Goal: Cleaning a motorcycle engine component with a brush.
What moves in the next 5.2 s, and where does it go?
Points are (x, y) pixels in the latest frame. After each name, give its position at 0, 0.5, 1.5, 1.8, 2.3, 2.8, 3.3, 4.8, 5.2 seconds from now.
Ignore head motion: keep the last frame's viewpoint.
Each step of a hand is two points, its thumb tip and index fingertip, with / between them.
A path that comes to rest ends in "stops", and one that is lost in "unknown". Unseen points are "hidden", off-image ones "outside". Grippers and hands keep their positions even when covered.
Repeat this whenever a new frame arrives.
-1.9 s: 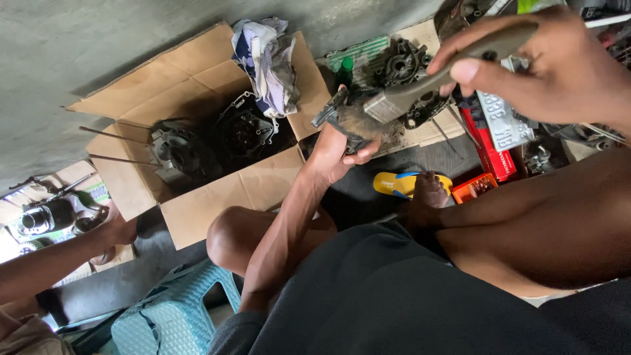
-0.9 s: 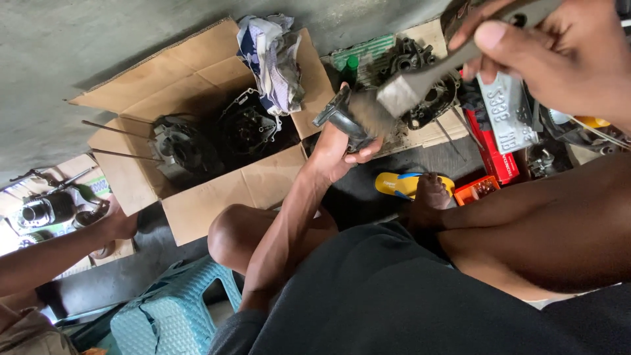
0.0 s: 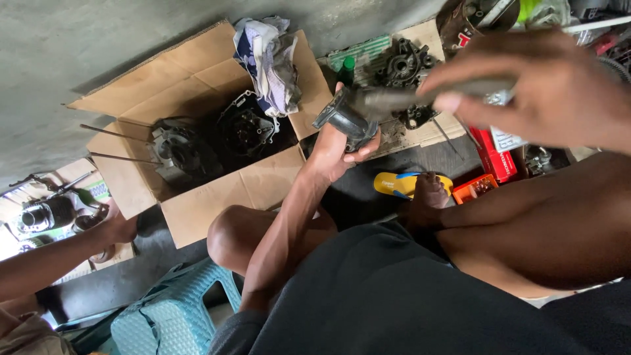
flat paintbrush with olive handle: (419, 96) (423, 105) (431, 85) (424, 92) (446, 50) (456, 41) (440, 57) (446, 54) (442, 77)
black curved intake pipe with flanges: (348, 118) (342, 118) (343, 119) (346, 115) (352, 100) (354, 90) (350, 82) (355, 108) (351, 108)
left hand: (340, 87)/(402, 108) (342, 91)/(397, 105) (354, 90)/(393, 109) (365, 117)/(395, 116) (357, 101)/(378, 113) (337, 88)/(381, 109) (332, 87)/(381, 106) (343, 108)/(383, 127) (349, 111)/(385, 134)
right hand: (449, 103)/(430, 89) (456, 98)/(434, 88) (459, 81)/(443, 67) (452, 80)/(434, 68) (478, 33)/(460, 34) (484, 28)/(467, 31) (465, 44)/(447, 42) (491, 24)/(466, 33) (473, 57)/(450, 53)

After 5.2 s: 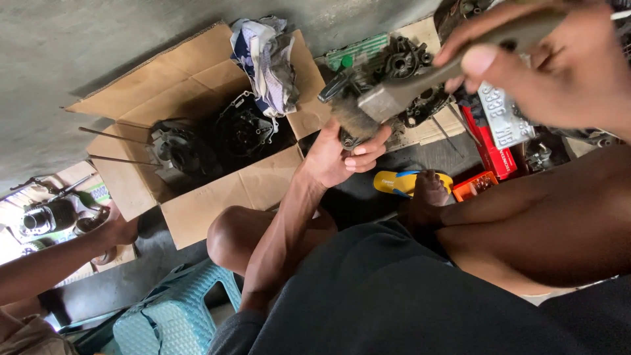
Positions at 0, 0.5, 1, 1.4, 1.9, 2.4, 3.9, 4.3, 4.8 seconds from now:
flat paintbrush with olive handle: (439, 75) (445, 75) (433, 76) (442, 53) (432, 67) (437, 72) (423, 90) (438, 76) (423, 87)
black curved intake pipe with flanges: (348, 106) (345, 104) (342, 92) (337, 96) (337, 90) (339, 91) (343, 85) (340, 83) (337, 81)
left hand: (347, 110)/(383, 132) (354, 115)/(379, 135) (360, 106)/(365, 128) (331, 93)/(364, 111) (318, 100)/(362, 119) (327, 98)/(361, 127) (321, 87)/(359, 90) (314, 86)/(363, 107) (312, 90)/(349, 98)
right hand: (469, 54)/(447, 50) (472, 58)/(451, 56) (461, 65)/(439, 56) (476, 41)/(452, 38) (455, 62)/(437, 47) (464, 58)/(444, 51) (448, 93)/(428, 77) (463, 83)/(440, 62) (447, 98)/(425, 76)

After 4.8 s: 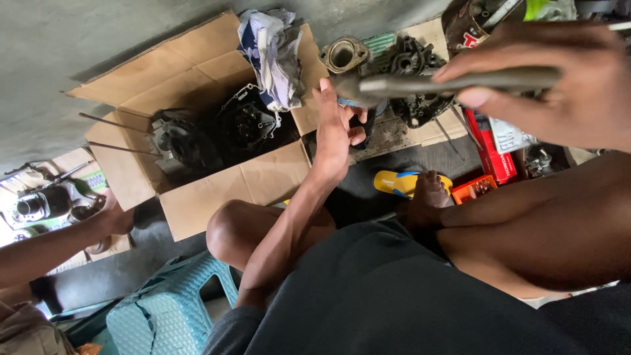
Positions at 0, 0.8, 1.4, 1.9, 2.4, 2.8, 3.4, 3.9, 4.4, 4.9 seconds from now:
flat paintbrush with olive handle: (439, 85) (462, 66) (476, 64) (478, 52) (466, 78) (473, 66) (432, 120) (416, 139) (419, 143) (473, 62)
black curved intake pipe with flanges: (347, 76) (356, 84) (357, 97) (360, 101) (360, 98) (356, 99) (343, 87) (345, 84) (351, 85) (355, 93)
left hand: (322, 84)/(358, 94) (341, 82)/(376, 105) (352, 97)/(381, 119) (354, 98)/(384, 121) (354, 96)/(398, 118) (353, 95)/(384, 123) (334, 93)/(371, 116) (328, 94)/(379, 103) (329, 97)/(375, 105) (350, 94)/(373, 118)
right hand: (463, 97)/(441, 74) (498, 69)/(473, 54) (507, 53)/(488, 51) (520, 18)/(503, 46) (500, 66)/(478, 60) (509, 59)/(486, 52) (465, 149)/(437, 121) (449, 167)/(420, 139) (452, 166)/(423, 146) (499, 69)/(476, 56)

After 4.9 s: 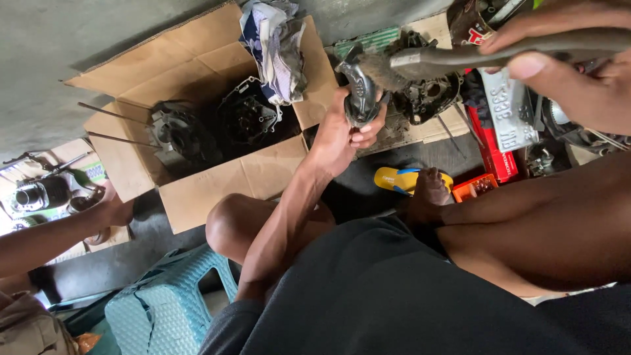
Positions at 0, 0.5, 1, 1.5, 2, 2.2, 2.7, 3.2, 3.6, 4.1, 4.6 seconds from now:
flat paintbrush with olive handle: (483, 57) (487, 43) (482, 62) (475, 44) (472, 3) (472, 23) (475, 48) (458, 71) (467, 83) (454, 111) (450, 113)
black curved intake pipe with flanges: (360, 87) (358, 81) (359, 71) (348, 68) (351, 69) (366, 73) (395, 85) (401, 85) (416, 91) (413, 107) (411, 109)
left hand: (356, 88)/(378, 113) (354, 86)/(367, 126) (336, 74)/(375, 105) (325, 73)/(358, 84) (328, 71)/(371, 89) (341, 75)/(379, 101) (368, 80)/(346, 73) (371, 85)/(371, 92) (400, 108)/(390, 64) (418, 119)/(407, 84) (414, 122)/(406, 88)
right hand: (510, 64)/(486, 51) (528, 46)/(507, 51) (516, 52)/(491, 49) (515, 45)/(489, 51) (546, 34)/(545, 28) (486, 38)/(511, 30) (452, 60)/(444, 48) (420, 103)/(421, 59) (436, 111)/(432, 61) (437, 131)/(428, 88) (433, 133)/(423, 92)

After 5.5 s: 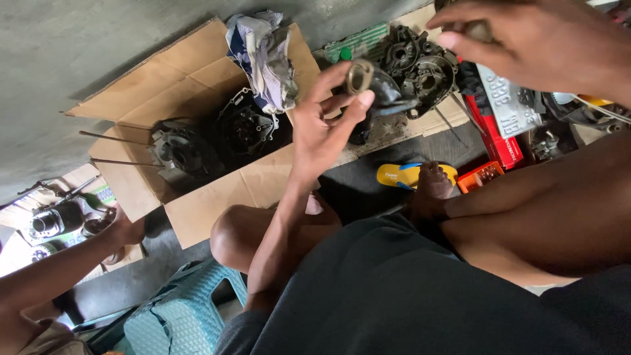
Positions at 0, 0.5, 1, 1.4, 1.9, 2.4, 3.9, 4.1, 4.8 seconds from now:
flat paintbrush with olive handle: (473, 34) (467, 29) (462, 25) (458, 23) (470, 13) (468, 27) (458, 14) (462, 19) (425, 56)
black curved intake pipe with flanges: (381, 88) (367, 84) (368, 103) (373, 112) (360, 103) (367, 103) (349, 66) (344, 60) (368, 71)
left hand: (367, 102)/(351, 66) (340, 99)/(332, 58) (342, 101)/(354, 78) (349, 109)/(363, 87) (335, 110)/(333, 67) (344, 119)/(331, 66) (329, 87)/(308, 49) (323, 79)/(308, 50) (353, 94)/(330, 61)

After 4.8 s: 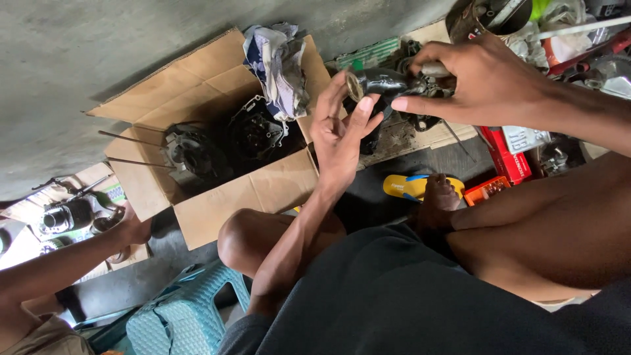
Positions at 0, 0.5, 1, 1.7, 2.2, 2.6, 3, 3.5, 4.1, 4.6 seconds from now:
flat paintbrush with olive handle: (437, 71) (459, 90) (461, 81) (444, 86) (449, 88) (454, 88) (453, 73) (449, 72) (444, 70) (439, 62)
black curved intake pipe with flanges: (381, 84) (382, 88) (389, 81) (378, 101) (383, 109) (389, 114) (375, 122) (373, 120) (367, 128) (361, 133)
left hand: (366, 105)/(344, 73) (362, 111)/(342, 75) (369, 111)/(343, 63) (306, 111)/(353, 78) (355, 131)/(370, 97) (374, 139)/(369, 106) (338, 104)/(361, 114) (339, 102)/(347, 130) (322, 130)/(357, 107) (317, 137)/(352, 116)
right hand: (403, 107)/(413, 68) (414, 103)/(447, 112) (420, 107)/(410, 93) (414, 137)/(399, 67) (424, 142)/(399, 73) (431, 145)/(398, 80) (429, 108)/(401, 73) unknown

